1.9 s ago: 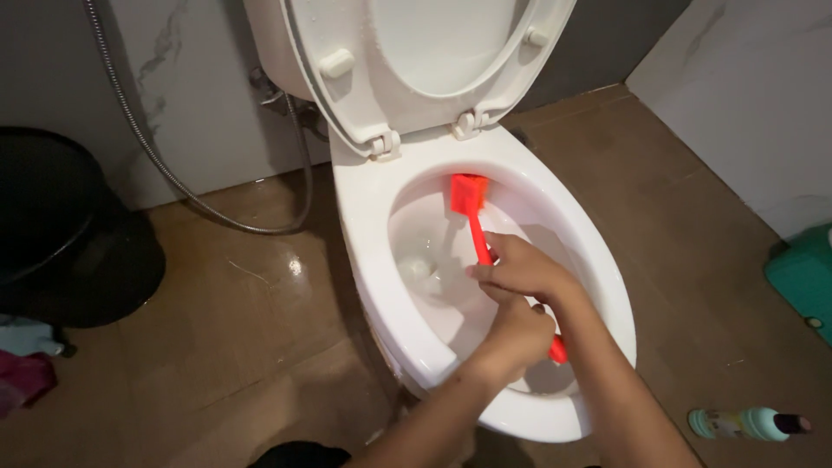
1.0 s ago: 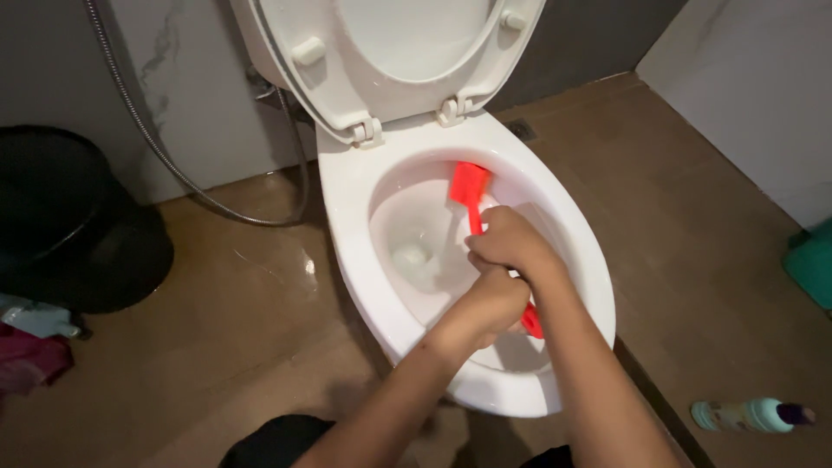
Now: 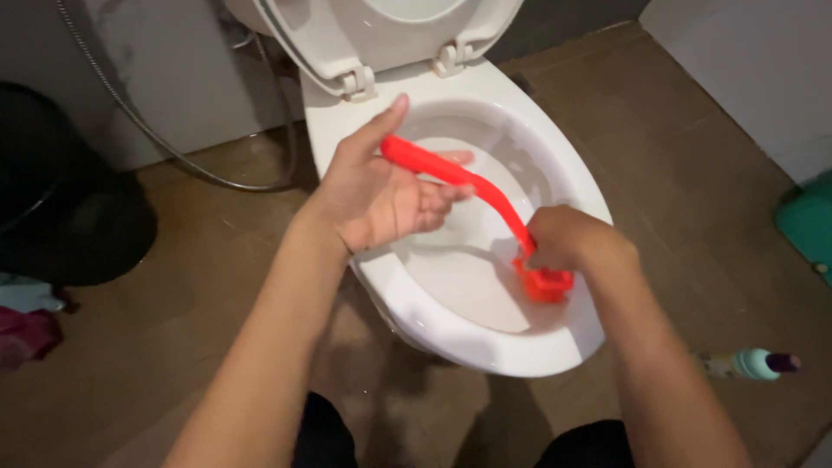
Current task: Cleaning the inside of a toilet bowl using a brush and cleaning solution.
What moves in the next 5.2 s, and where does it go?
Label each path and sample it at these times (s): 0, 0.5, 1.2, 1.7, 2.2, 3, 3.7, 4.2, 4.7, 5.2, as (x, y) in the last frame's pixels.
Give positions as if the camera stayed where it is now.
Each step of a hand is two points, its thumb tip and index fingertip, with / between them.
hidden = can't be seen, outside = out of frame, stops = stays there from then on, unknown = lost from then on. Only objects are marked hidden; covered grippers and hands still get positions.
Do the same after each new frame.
red toilet brush: (486, 190) (457, 201) (490, 202) (547, 307) (522, 286) (463, 258) (447, 200) (443, 193) (439, 215) (497, 220)
left hand: (418, 103)/(479, 169) (434, 147)/(419, 153) (496, 177)/(494, 157) (595, 355)/(635, 305) (595, 331)/(584, 333) (490, 308)/(493, 316) (455, 255)/(458, 255) (417, 230)/(415, 235) (471, 260)/(478, 265) (507, 240)/(530, 204)
right hand: (536, 269)/(538, 257) (486, 302)/(511, 281) (483, 243)/(488, 235) (507, 279)/(481, 283) (481, 267)/(453, 274) (421, 237)/(404, 231) (428, 164)/(422, 161) (448, 149)/(445, 152) (394, 189)/(393, 203) (480, 212)/(476, 209)

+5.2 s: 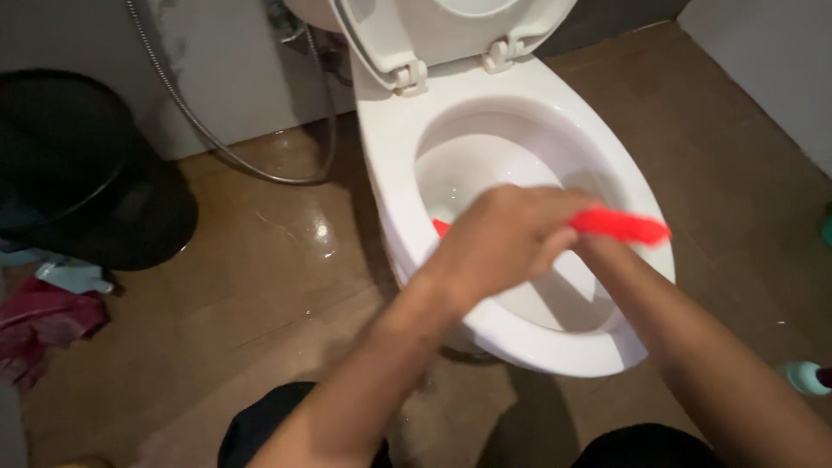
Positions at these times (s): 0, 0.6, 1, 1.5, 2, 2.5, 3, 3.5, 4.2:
red toilet brush: (546, 224) (522, 203) (486, 211) (506, 207) (508, 189) (503, 214) (514, 187) (558, 233) (520, 240)
left hand: (574, 244)/(601, 209) (516, 162)/(517, 133) (455, 152)/(445, 138) (471, 167)/(462, 155) (454, 155)/(455, 148) (460, 162)/(444, 142) (464, 154)/(435, 138) (579, 229)/(565, 183) (521, 273)/(556, 245)
right hand: (519, 214)/(513, 211) (516, 304)/(511, 298) (522, 302)/(512, 286) (562, 284)/(558, 270) (562, 249)/(558, 230) (559, 305)/(560, 287) (567, 253)/(561, 243) (545, 244)/(544, 230) (551, 248)/(552, 237)

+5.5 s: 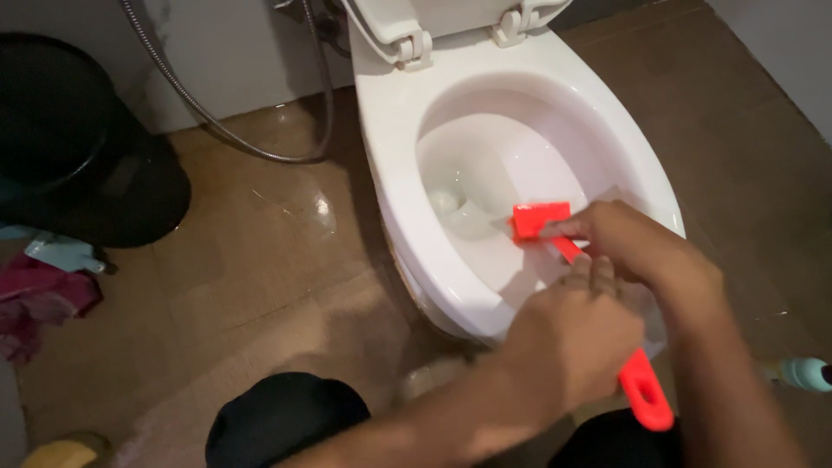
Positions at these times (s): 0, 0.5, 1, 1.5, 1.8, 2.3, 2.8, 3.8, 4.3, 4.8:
red toilet brush: (582, 268) (570, 232) (552, 231) (520, 243) (492, 233) (494, 226) (499, 223) (540, 234) (522, 239) (565, 251)
left hand: (596, 338)/(607, 290) (575, 244)/(574, 225) (562, 215)/(559, 219) (513, 248)/(542, 234) (497, 230)/(526, 221) (496, 242)/(525, 238) (518, 247)/(544, 235) (516, 243)/(529, 233) (526, 241)/(557, 231) (554, 257)/(563, 233)
right hand: (558, 224)/(575, 251) (548, 238)/(542, 233) (533, 234)/(530, 226) (532, 242)/(528, 236) (517, 239)/(522, 239) (525, 254)/(541, 263) (533, 267)/(554, 275) (506, 257)/(502, 256) (549, 259)/(559, 251) (564, 203)/(563, 210)

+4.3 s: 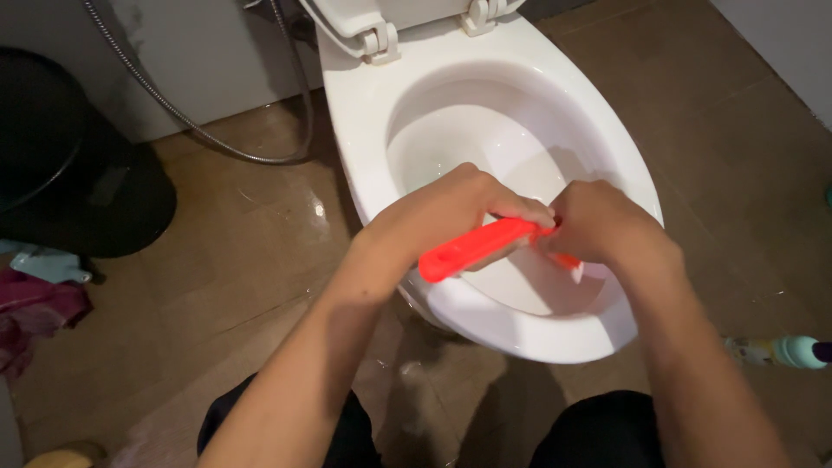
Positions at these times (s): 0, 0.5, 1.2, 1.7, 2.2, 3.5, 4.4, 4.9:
red toilet brush: (515, 230) (560, 241) (568, 237) (569, 237) (533, 206) (454, 187) (463, 231) (498, 255)
left hand: (517, 232)/(548, 221) (548, 247)/(556, 223) (548, 237)/(549, 199) (549, 237)/(544, 196) (519, 205)/(533, 168) (463, 172)/(470, 163) (463, 265)/(487, 187) (501, 288)/(511, 246)
right hand: (544, 250)/(554, 241) (558, 192)/(558, 200) (562, 222)/(543, 187) (551, 215)/(541, 197) (541, 208)/(534, 182) (461, 189)/(456, 183) (455, 224)/(445, 198) (496, 214)/(465, 204)

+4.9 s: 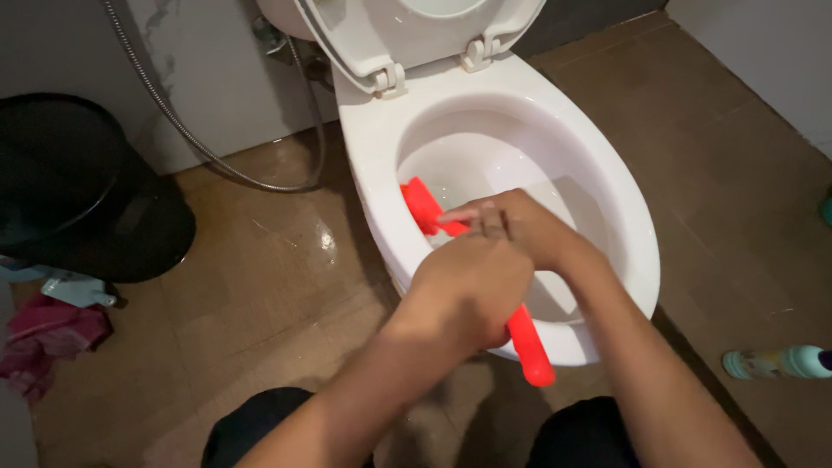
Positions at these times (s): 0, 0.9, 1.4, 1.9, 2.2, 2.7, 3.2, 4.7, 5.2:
red toilet brush: (481, 265) (480, 207) (499, 191) (490, 208) (506, 239) (563, 282) (534, 235) (508, 208) (519, 229)
left hand: (485, 297)/(492, 256) (486, 238)/(493, 197) (492, 228)/(506, 228) (490, 246)/(501, 235) (524, 281)/(519, 259) (585, 297)/(565, 271) (570, 227)/(566, 238) (523, 185)/(512, 207) (520, 236)/(506, 234)
right hand: (477, 227)/(446, 220) (480, 185)/(454, 156) (508, 163)/(495, 137) (472, 173)/(454, 149) (462, 205)/(440, 176) (503, 277)/(485, 259) (533, 261)/(544, 256) (515, 234)/(499, 201) (507, 247)/(499, 250)

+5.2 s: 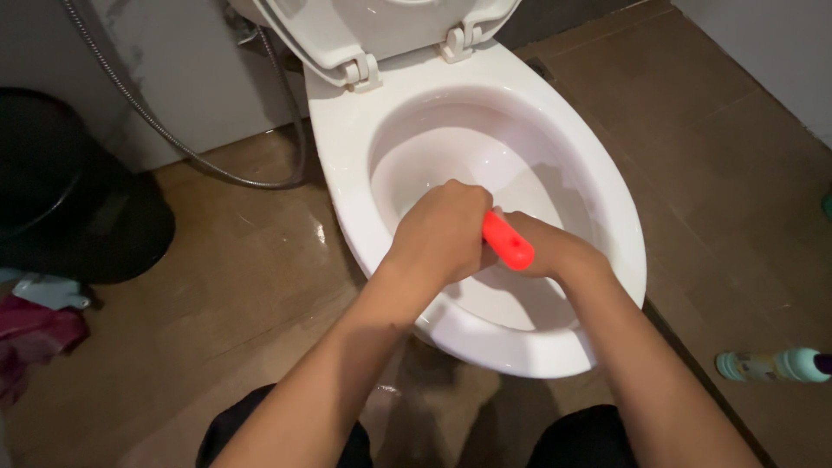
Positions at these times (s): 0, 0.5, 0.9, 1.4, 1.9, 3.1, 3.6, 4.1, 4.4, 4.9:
red toilet brush: (494, 227) (495, 227) (488, 215) (480, 220) (477, 199) (528, 241) (532, 229) (548, 229) (513, 200) (500, 192)
left hand: (491, 235)/(477, 233) (483, 248)/(478, 231) (482, 241)/(481, 221) (492, 215)/(507, 203) (466, 156)/(466, 164) (521, 261)/(526, 220) (532, 240)/(529, 195) (540, 243)/(534, 190) (527, 207)/(526, 173) (498, 186)/(512, 181)
right hand: (482, 245)/(476, 249) (494, 250)/(483, 249) (485, 238)/(482, 237) (507, 237)/(514, 232) (497, 271)/(521, 265) (531, 225)/(514, 205) (514, 219)/(498, 195) (545, 197)/(536, 199) (523, 196)/(511, 174) (526, 229)/(534, 221)

